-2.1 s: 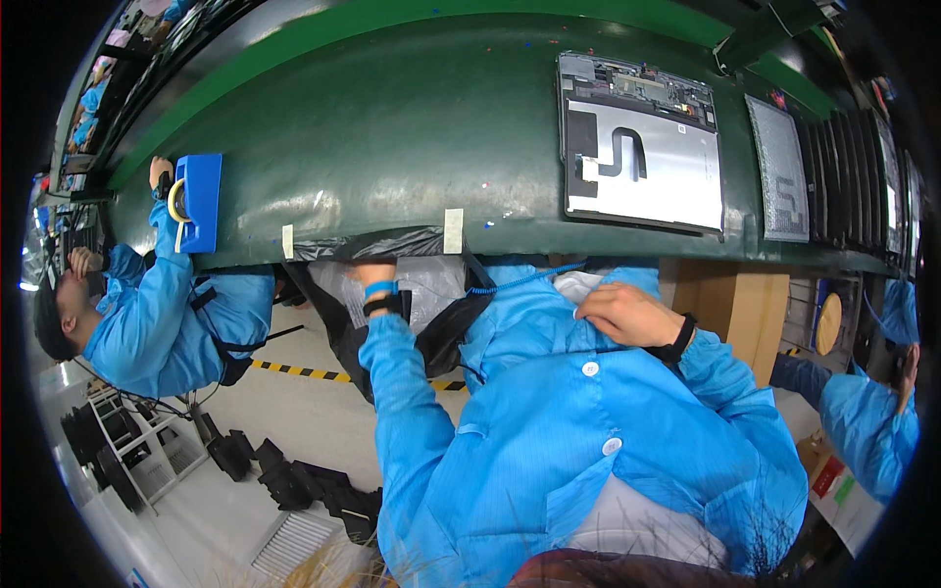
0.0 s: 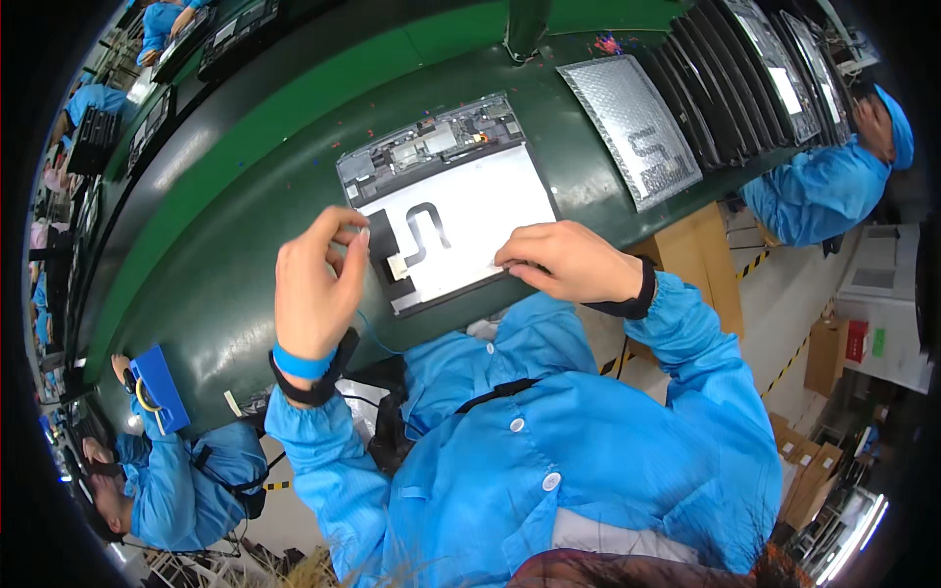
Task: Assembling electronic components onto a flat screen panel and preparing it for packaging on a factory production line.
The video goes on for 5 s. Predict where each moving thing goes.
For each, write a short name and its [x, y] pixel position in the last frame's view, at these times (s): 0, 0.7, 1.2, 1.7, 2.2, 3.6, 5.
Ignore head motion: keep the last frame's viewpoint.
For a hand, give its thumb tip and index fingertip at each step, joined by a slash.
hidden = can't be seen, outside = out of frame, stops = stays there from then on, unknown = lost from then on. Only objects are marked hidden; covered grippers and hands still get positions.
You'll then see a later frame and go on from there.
silver screen panel with circuit board frame: [447, 203] [469, 209] [477, 208] [478, 211] [477, 208] stops
left hand: [358, 236]/[359, 227] [355, 167]/[357, 158] [359, 167]/[360, 157] [359, 165]/[360, 156] [359, 165]/[360, 157] [378, 203]/[358, 155] [379, 204]/[358, 154]
right hand: [516, 270]/[503, 262] [444, 233]/[435, 227] [431, 182]/[424, 161] [433, 204]/[424, 181] [437, 197]/[425, 169] [439, 206]/[427, 175] [432, 201]/[426, 173]

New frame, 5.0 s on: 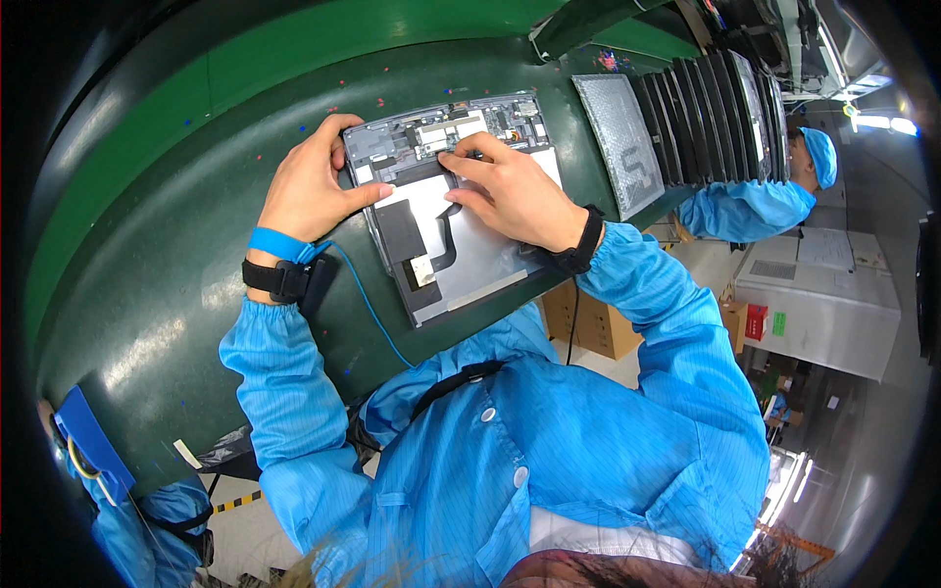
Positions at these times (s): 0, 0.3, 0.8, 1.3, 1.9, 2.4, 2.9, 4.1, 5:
right hand: [451, 198]/[446, 165] [454, 198]/[446, 165] [456, 197]/[443, 160] [457, 201]/[448, 163] [459, 204]/[445, 158] [457, 201]/[445, 154] [454, 175]/[453, 152] [454, 185]/[445, 155] [451, 190]/[448, 164]

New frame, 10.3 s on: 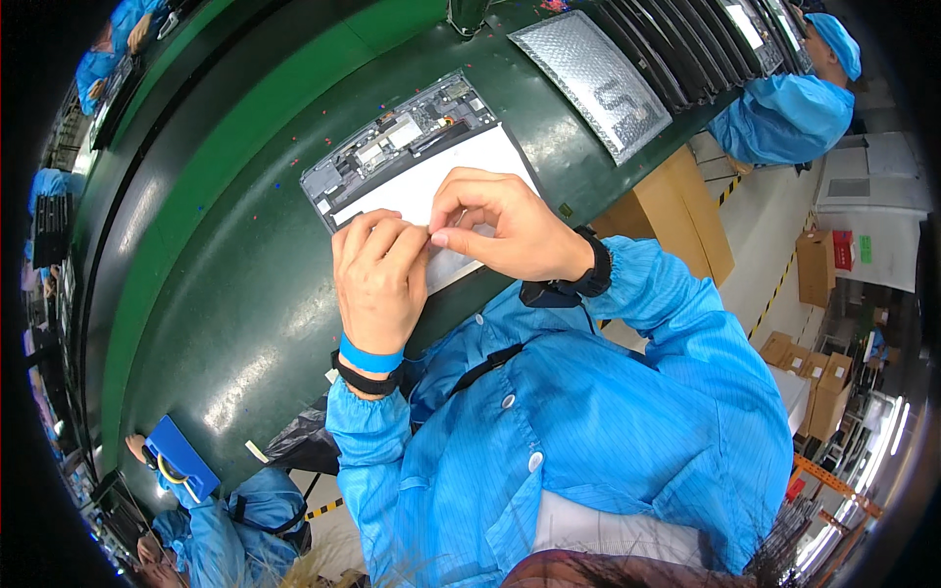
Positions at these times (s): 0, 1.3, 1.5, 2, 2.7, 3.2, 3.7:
silver screen panel with circuit board frame: [419, 184] [419, 184] [419, 184] [419, 184] [433, 198] stops
black flex ribbon cable: [429, 235] [435, 237] [436, 236] [401, 239] [408, 222] stops
left hand: [421, 242]/[418, 235] [425, 241]/[425, 238] [423, 240]/[423, 236] [398, 207]/[393, 200] [348, 203]/[321, 191] [361, 212]/[326, 203] [360, 214]/[328, 209]
right hand: [437, 235]/[435, 227] [444, 237]/[442, 234] [444, 237]/[441, 236] [411, 217]/[406, 195] [408, 191]/[394, 168] [414, 200]/[392, 172] [418, 203]/[395, 172]

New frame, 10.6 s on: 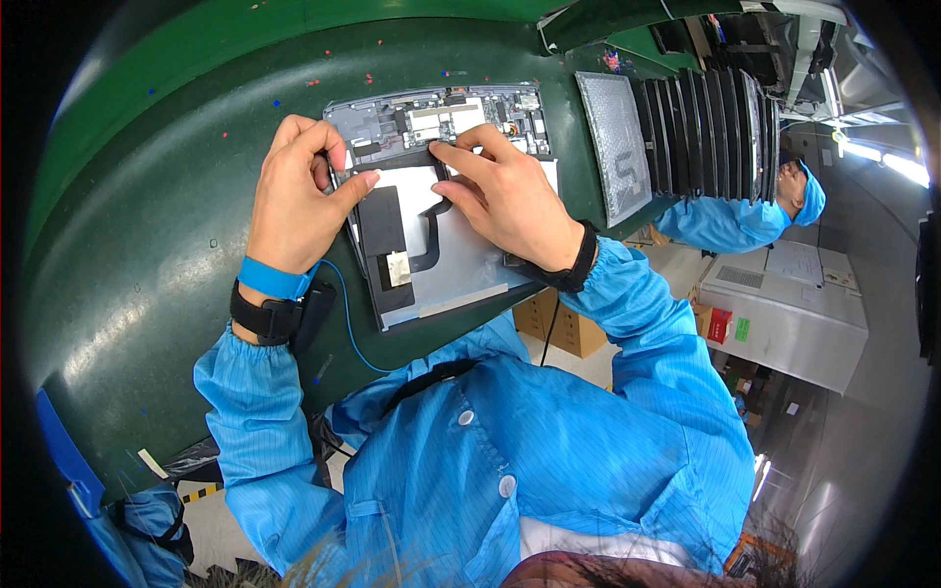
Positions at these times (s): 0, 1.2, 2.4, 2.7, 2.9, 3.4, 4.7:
left hand: [365, 178]/[334, 169] [366, 177]/[335, 169] [464, 291]/[484, 261] [466, 294]/[480, 247] [412, 249]/[424, 183] [411, 267]/[420, 196] unknown

